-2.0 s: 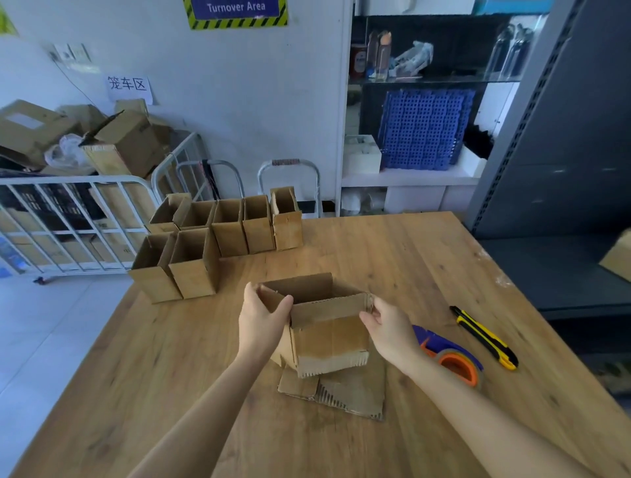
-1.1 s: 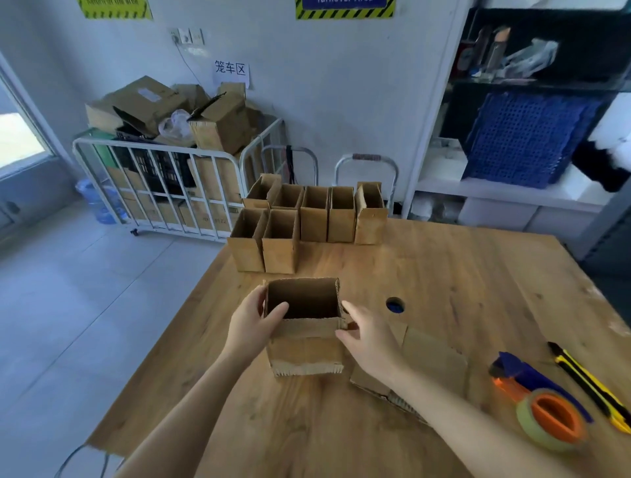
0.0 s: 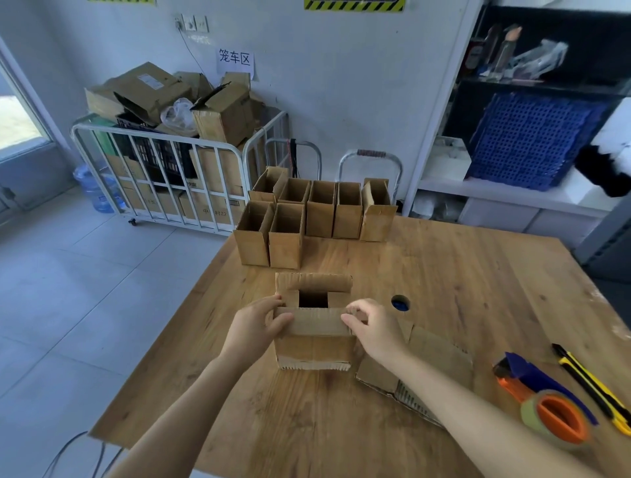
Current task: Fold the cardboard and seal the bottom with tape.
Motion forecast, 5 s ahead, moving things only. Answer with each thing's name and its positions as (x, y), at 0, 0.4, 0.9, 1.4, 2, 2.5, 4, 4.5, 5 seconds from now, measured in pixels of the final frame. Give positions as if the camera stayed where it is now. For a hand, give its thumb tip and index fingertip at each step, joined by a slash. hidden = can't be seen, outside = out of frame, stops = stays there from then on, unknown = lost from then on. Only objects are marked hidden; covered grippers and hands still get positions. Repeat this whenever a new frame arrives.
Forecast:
small brown cardboard box: (314, 325) (318, 324) (320, 329) (336, 330) (442, 345) (446, 343) (313, 331) (302, 332) (298, 330)
blue and orange tape dispenser: (545, 402) (545, 402) (545, 402) (545, 402) (545, 402) (540, 401) (364, 280) (345, 278) (343, 282)
left hand: (290, 312)/(286, 296) (294, 306)/(298, 268) (313, 333)/(310, 290) (339, 335)/(342, 280) (439, 349)/(444, 294) (442, 351)/(451, 299) (305, 338)/(321, 289) (306, 336)/(320, 289) (285, 261)/(295, 269)
right hand: (343, 314)/(344, 309) (339, 308)/(338, 271) (338, 336)/(337, 297) (361, 331)/(359, 292) (465, 338)/(465, 306) (574, 393)/(558, 391) (369, 291)/(370, 255) (346, 289)/(346, 248) (348, 295)/(342, 252)

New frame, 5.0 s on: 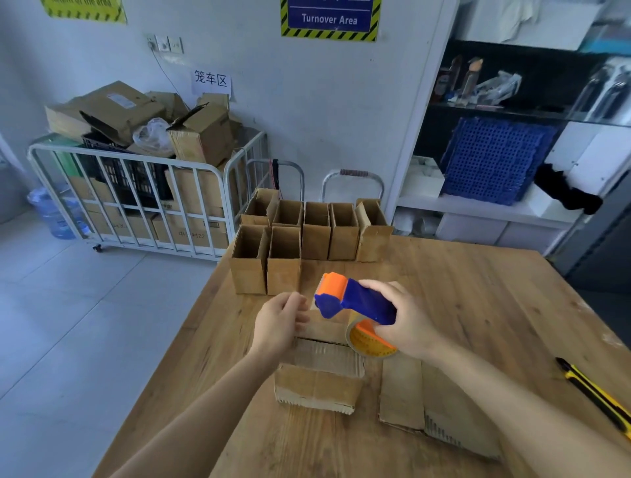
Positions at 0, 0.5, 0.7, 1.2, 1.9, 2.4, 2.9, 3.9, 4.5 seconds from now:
small brown cardboard box: (319, 367) (319, 367) (319, 367) (306, 358) (320, 362) (322, 361) (324, 360) (316, 354) (314, 357)
blue and orange tape dispenser: (359, 311) (348, 319) (353, 326) (373, 324) (389, 321) (393, 309) (361, 325) (371, 321) (361, 325)
left hand: (299, 293)/(309, 301) (306, 314)/(309, 323) (309, 311)/(310, 326) (290, 307)/(281, 319) (300, 325)/(291, 325) (302, 333)/(296, 321) (272, 317)/(273, 328) (296, 336)/(272, 309) (275, 306)/(269, 313)
right hand: (368, 326)/(360, 280) (355, 326)/(342, 282) (359, 332)/(342, 288) (374, 324)/(355, 288) (391, 316)/(360, 299) (400, 304)/(373, 281) (370, 319)/(343, 297) (377, 318)/(355, 292) (367, 327)/(351, 296)

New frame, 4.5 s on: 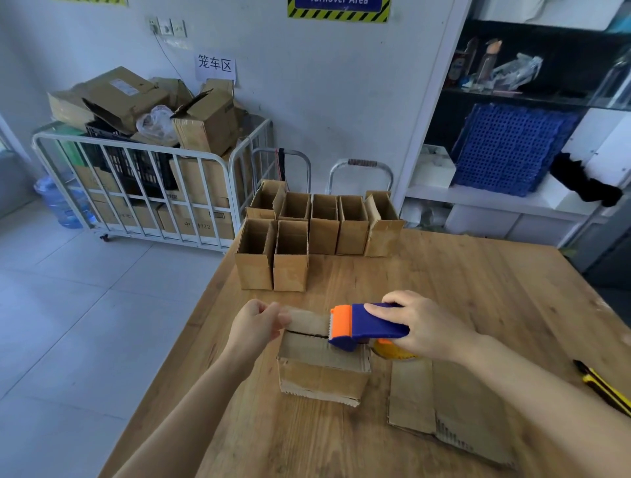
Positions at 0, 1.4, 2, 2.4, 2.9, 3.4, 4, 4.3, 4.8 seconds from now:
small brown cardboard box: (323, 361) (323, 372) (330, 383) (338, 377) (343, 368) (350, 375) (345, 385) stops
blue and orange tape dispenser: (373, 329) (362, 344) (366, 343) (405, 369) (419, 370) (434, 394) (443, 401) (448, 409) (429, 397)
left hand: (282, 307)/(277, 314) (296, 341)/(254, 341) (333, 392)/(333, 307) (332, 389)/(335, 307) (368, 396)/(373, 314) (372, 410)/(372, 326) (368, 430)/(355, 356) (366, 440)/(360, 359) (357, 438)/(383, 368)
right hand: (379, 331)/(362, 297) (365, 337)/(348, 303) (374, 340)/(352, 299) (415, 375)/(394, 323) (431, 379)/(415, 326) (463, 435)/(438, 370) (468, 449)/(451, 375) (472, 455)/(456, 380) (462, 434)/(434, 372)

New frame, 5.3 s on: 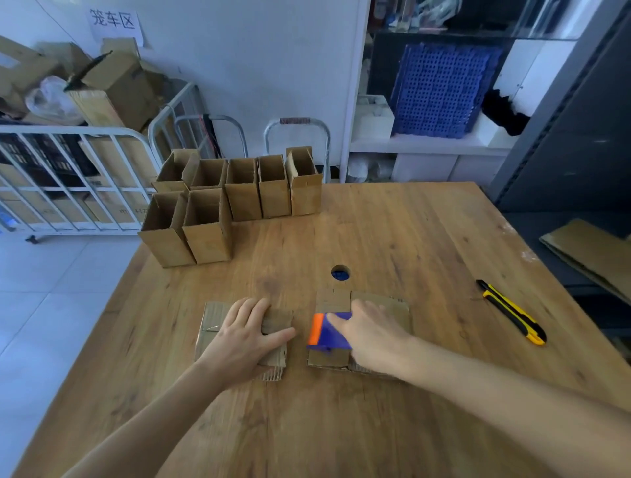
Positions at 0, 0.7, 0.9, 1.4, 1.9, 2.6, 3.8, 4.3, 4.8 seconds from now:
small brown cardboard box: (244, 340) (239, 349) (240, 347) (239, 343) (243, 340) (254, 321) (250, 321) (272, 262) (247, 223)
blue and orange tape dispenser: (337, 332) (365, 324) stops
left hand: (265, 379)/(285, 331) (268, 380)/(271, 304) (274, 373)/(257, 304) (219, 316)/(181, 293) (215, 315)/(213, 321) (213, 348)/(199, 299) (225, 326)/(207, 283) (227, 274)/(226, 247) (199, 251)/(203, 232)
right hand: (358, 331)/(329, 300) (367, 319)/(374, 293) (320, 309)/(310, 290) (275, 329)/(271, 318) (265, 318)/(279, 333) (282, 347)/(287, 322) (253, 339)/(257, 278) (259, 272)/(292, 226) (226, 227)/(261, 192)

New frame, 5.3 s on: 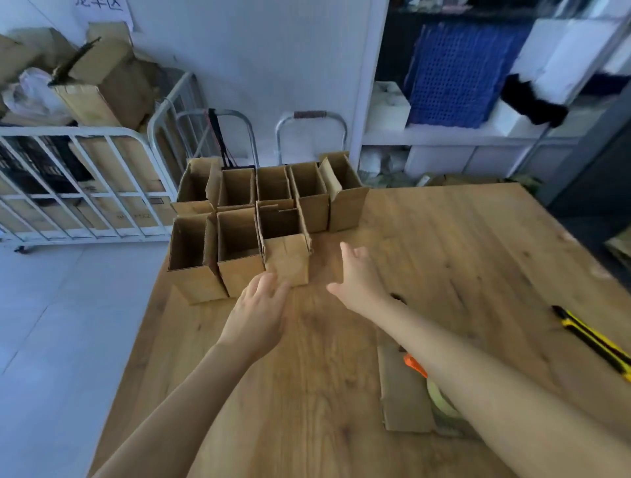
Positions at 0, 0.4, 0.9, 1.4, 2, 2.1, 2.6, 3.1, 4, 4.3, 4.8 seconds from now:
small brown cardboard box: (422, 389) (422, 389) (422, 389) (433, 379) (427, 397) (426, 401) (439, 351) (434, 362) (438, 358) (441, 355) (447, 352)
blue and orange tape dispenser: (434, 389) (434, 389) (484, 365) (549, 356) (584, 365) stops
left hand: (286, 311)/(288, 279) (383, 365)/(388, 329) (433, 394)/(422, 356) (450, 394)/(398, 374) (436, 417)/(371, 379) (433, 422)/(368, 381) (464, 361)/(411, 332) (403, 359)/(412, 359) (410, 355)/(416, 350) (411, 365)/(421, 373) (415, 359)/(426, 335)
right hand: (328, 280)/(344, 241) (475, 358)/(470, 329) (500, 361)/(502, 364) (559, 353)/(562, 354) (494, 383)/(493, 362) (488, 386)/(485, 368) (493, 346)/(493, 327) (501, 355)/(492, 330) (495, 327)/(477, 337) (494, 307)/(487, 320) (506, 289)/(489, 306)

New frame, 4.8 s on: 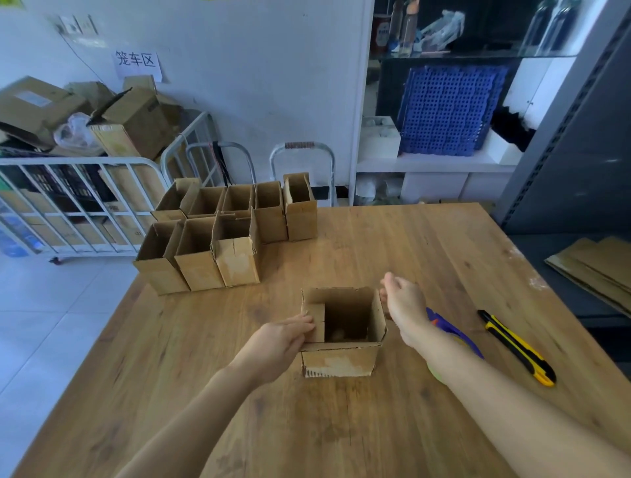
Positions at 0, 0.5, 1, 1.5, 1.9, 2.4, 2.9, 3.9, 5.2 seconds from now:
small brown cardboard box: (341, 332) (341, 334) (342, 334) (348, 339) (350, 341) (355, 338) (355, 339) (336, 337) (336, 337)
blue and orange tape dispenser: (456, 337) (456, 337) (456, 337) (456, 337) (444, 348) (446, 347) (422, 281) (358, 289) (374, 305)
left hand: (301, 329)/(316, 313) (328, 334)/(321, 317) (325, 319)/(303, 277) (334, 333)/(327, 298) (334, 329)/(325, 297) (334, 332)/(327, 299) (331, 333)/(329, 300) (300, 307)/(315, 298) (316, 293)/(314, 304)
right hand: (388, 277)/(380, 294) (369, 346)/(361, 299) (362, 319)/(374, 275) (379, 324)/(359, 305) (442, 335)/(435, 316) (454, 347)/(461, 344) (430, 292)/(421, 284) (373, 297)/(364, 267) (386, 319)/(368, 285)

